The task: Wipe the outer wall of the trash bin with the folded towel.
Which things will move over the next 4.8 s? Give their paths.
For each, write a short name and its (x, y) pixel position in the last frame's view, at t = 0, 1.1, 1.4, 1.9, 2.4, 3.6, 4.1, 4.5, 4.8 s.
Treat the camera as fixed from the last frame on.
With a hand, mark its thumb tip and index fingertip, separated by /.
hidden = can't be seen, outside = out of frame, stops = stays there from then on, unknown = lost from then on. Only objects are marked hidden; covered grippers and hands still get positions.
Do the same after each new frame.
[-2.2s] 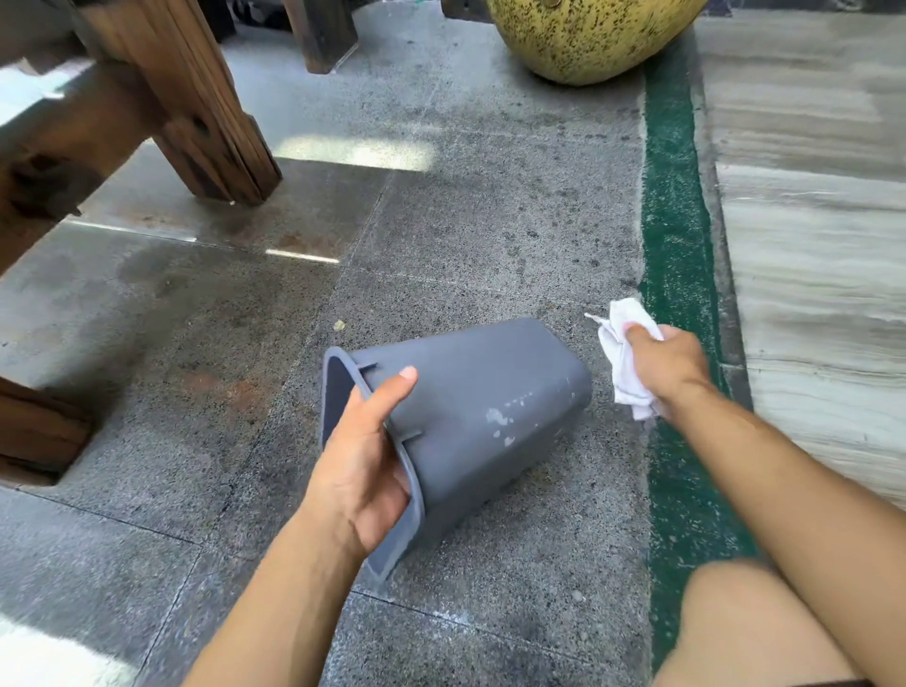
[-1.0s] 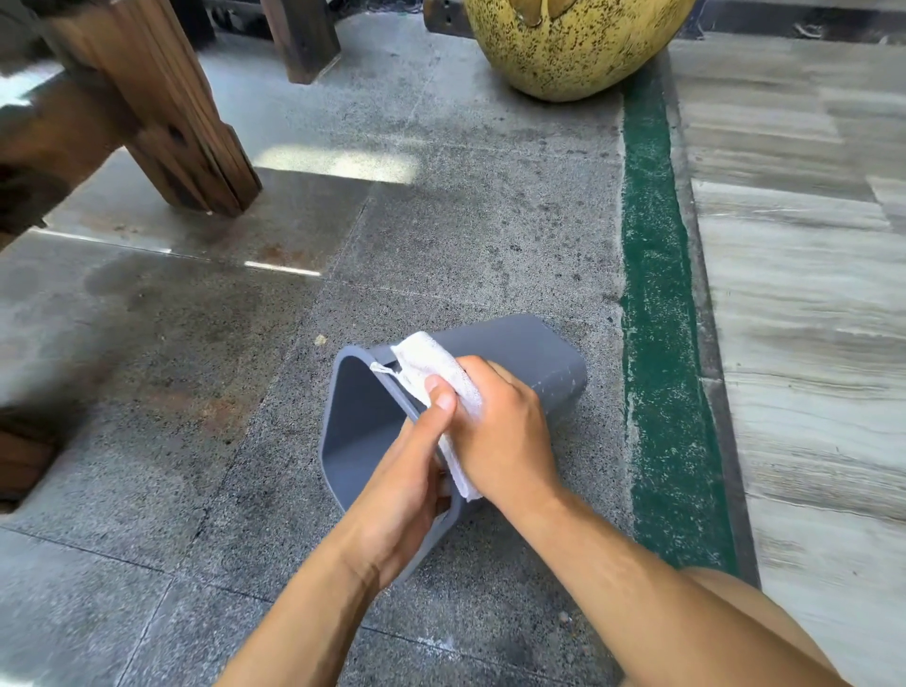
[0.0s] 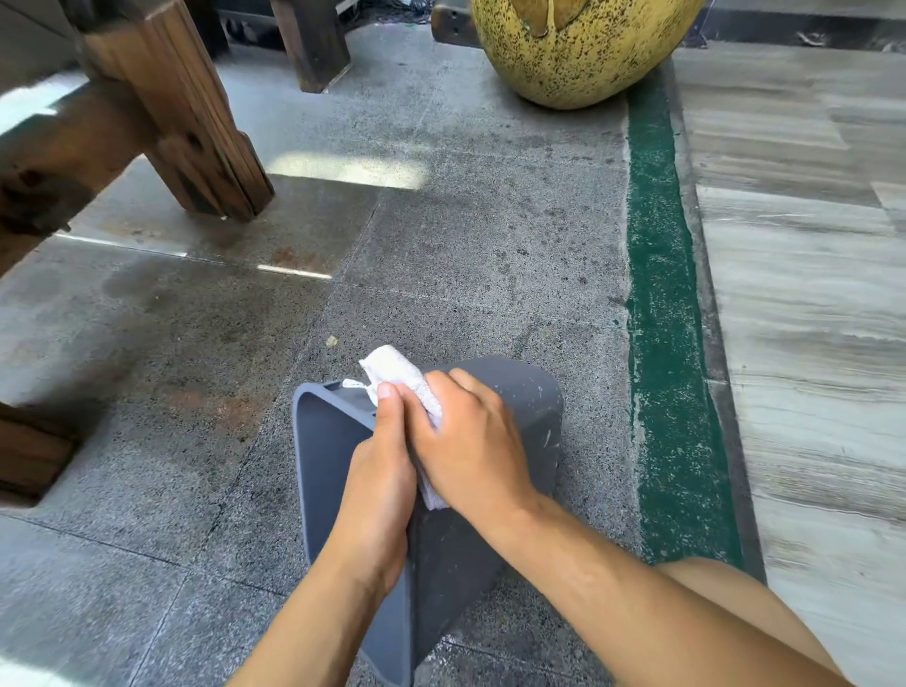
gray plastic trash bin: (428, 489) (407, 484) (412, 479) (415, 474) (430, 473) (422, 471) stops
small white towel: (408, 404) (455, 381) (488, 370) (510, 359) (575, 386) (400, 383) (395, 376) (386, 375) (367, 379)
left hand: (395, 382)/(459, 417) (348, 387)/(401, 416) (350, 382)/(398, 415) (337, 382)/(373, 399) (349, 389)/(385, 403) (355, 354)/(418, 357) (363, 352)/(418, 359) (384, 368)/(420, 365) (391, 392)/(420, 380)
right hand: (402, 387)/(425, 410) (458, 357)/(471, 373) (487, 345)/(500, 361) (510, 335)/(520, 349) (570, 361)/(573, 380) (396, 387)/(395, 362) (392, 379)/(395, 356) (385, 382)/(389, 361) (374, 388)/(380, 378)

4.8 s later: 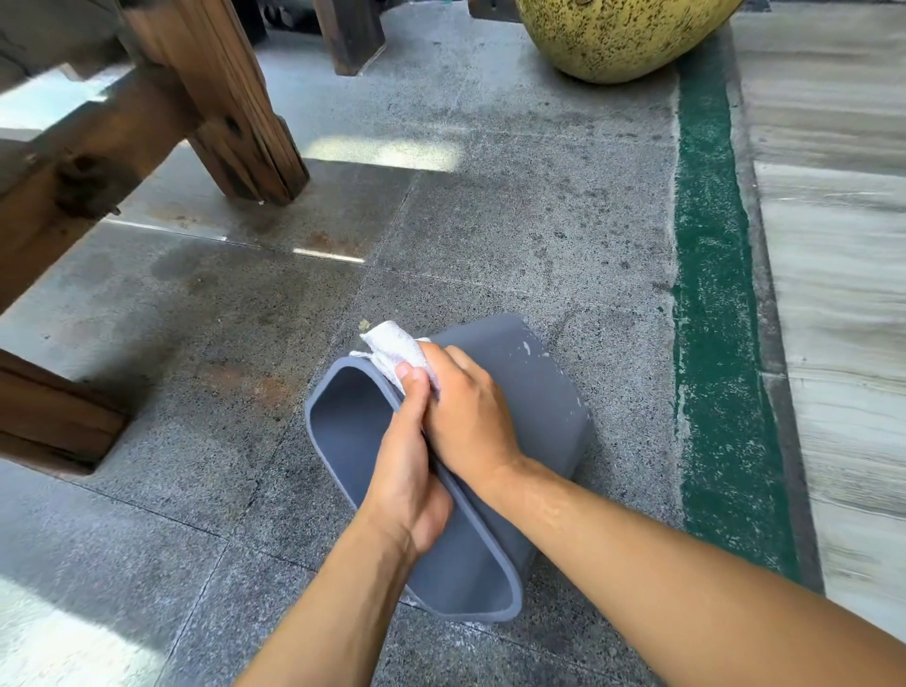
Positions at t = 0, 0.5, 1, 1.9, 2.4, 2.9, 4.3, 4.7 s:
gray plastic trash bin: (450, 456) (489, 495) (492, 501) (483, 494) (492, 491) (504, 474) (446, 459) (443, 456)
small white towel: (401, 360) (427, 377) (463, 382) (515, 376) (570, 372) (618, 406) (438, 423) (477, 411)
left hand: (425, 374)/(455, 363) (416, 383)/(469, 396) (404, 383)/(477, 401) (436, 411)/(449, 415) (435, 406)/(439, 415) (446, 389)/(464, 390) (400, 370)/(470, 384) (417, 369)/(482, 372)
right hand: (408, 369)/(414, 359) (432, 384)/(446, 389) (465, 381)/(477, 392) (520, 371)/(527, 371) (573, 365)/(580, 380) (617, 385)/(630, 399) (443, 420)/(439, 388) (483, 412)/(481, 386)

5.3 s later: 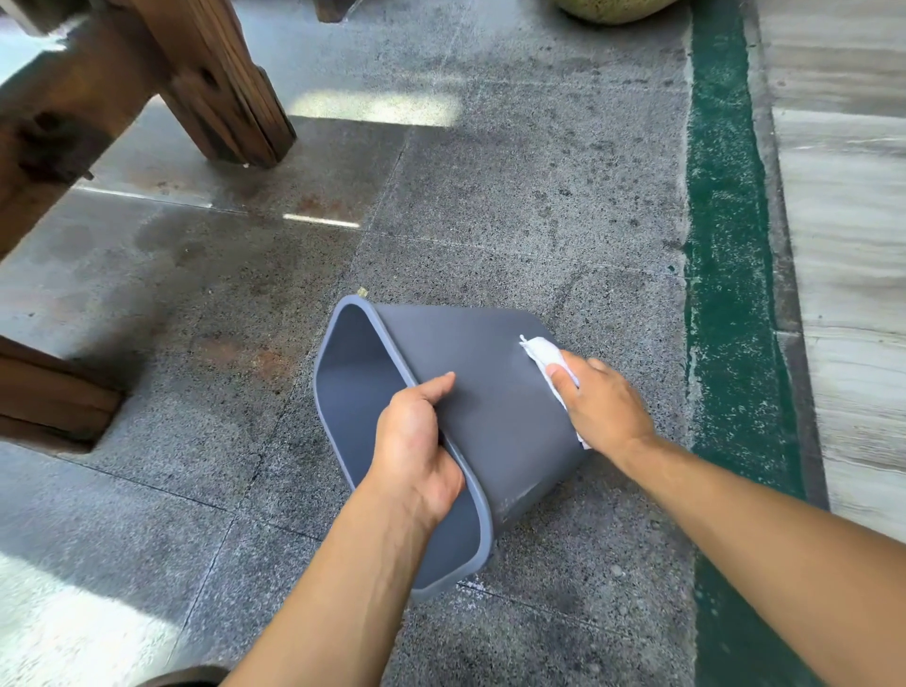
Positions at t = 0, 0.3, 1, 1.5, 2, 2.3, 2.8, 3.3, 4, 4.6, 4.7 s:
gray plastic trash bin: (446, 422) (456, 426) (477, 448) (516, 439) (535, 437) (537, 432) (534, 434) (538, 430) (542, 429) (445, 398) (437, 396)
small white towel: (552, 374) (577, 372) (631, 368) (536, 335) (464, 407) (467, 386) (543, 350) (636, 331) (696, 384) (569, 426) (563, 404)
left hand: (461, 383)/(482, 369) (462, 389)/(484, 372) (630, 523)/(595, 518) (471, 337)/(524, 349) (407, 348)/(492, 362) (421, 358)/(484, 373) (432, 355)/(470, 379) (427, 346)/(458, 377) (437, 329)/(469, 388) (353, 254)/(445, 308) (362, 252)/(474, 293)
right hand: (557, 364)/(553, 348) (580, 358)/(580, 353) (635, 332)/(629, 342) (539, 295)/(519, 293) (439, 378)/(451, 377) (462, 366)/(475, 363) (551, 324)/(557, 329) (640, 305)/(644, 319) (707, 365)/(697, 348) (532, 385)/(519, 386) (489, 384)/(511, 371)

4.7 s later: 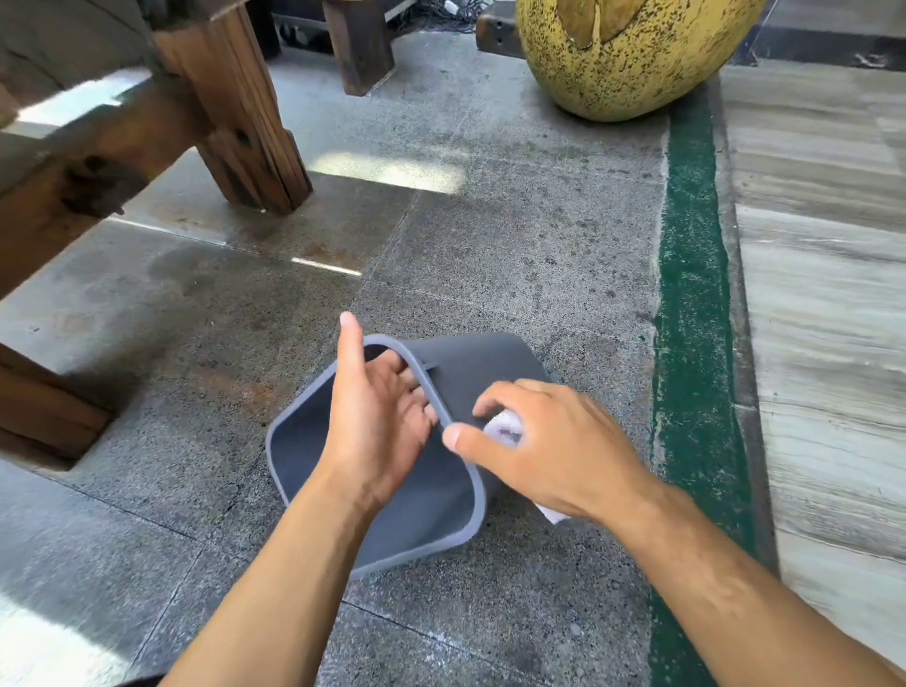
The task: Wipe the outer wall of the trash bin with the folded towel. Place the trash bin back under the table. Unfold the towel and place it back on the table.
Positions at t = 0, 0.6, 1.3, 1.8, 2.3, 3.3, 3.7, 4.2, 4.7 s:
gray plastic trash bin: (413, 439) (457, 384) (235, 445) (212, 476) (157, 445) stops
small white towel: (518, 453) (601, 444) (399, 523) (370, 549) (444, 486) hidden hidden hidden hidden
left hand: (361, 311)/(452, 352) (357, 381)/(349, 394) (69, 338)/(115, 363) (110, 427)/(89, 444) (383, 448)/(382, 468) unknown
right hand: (455, 431)/(478, 421) (558, 368)/(579, 386) (363, 456)/(387, 480) (324, 469)/(359, 499) (451, 413)/(433, 438) unknown

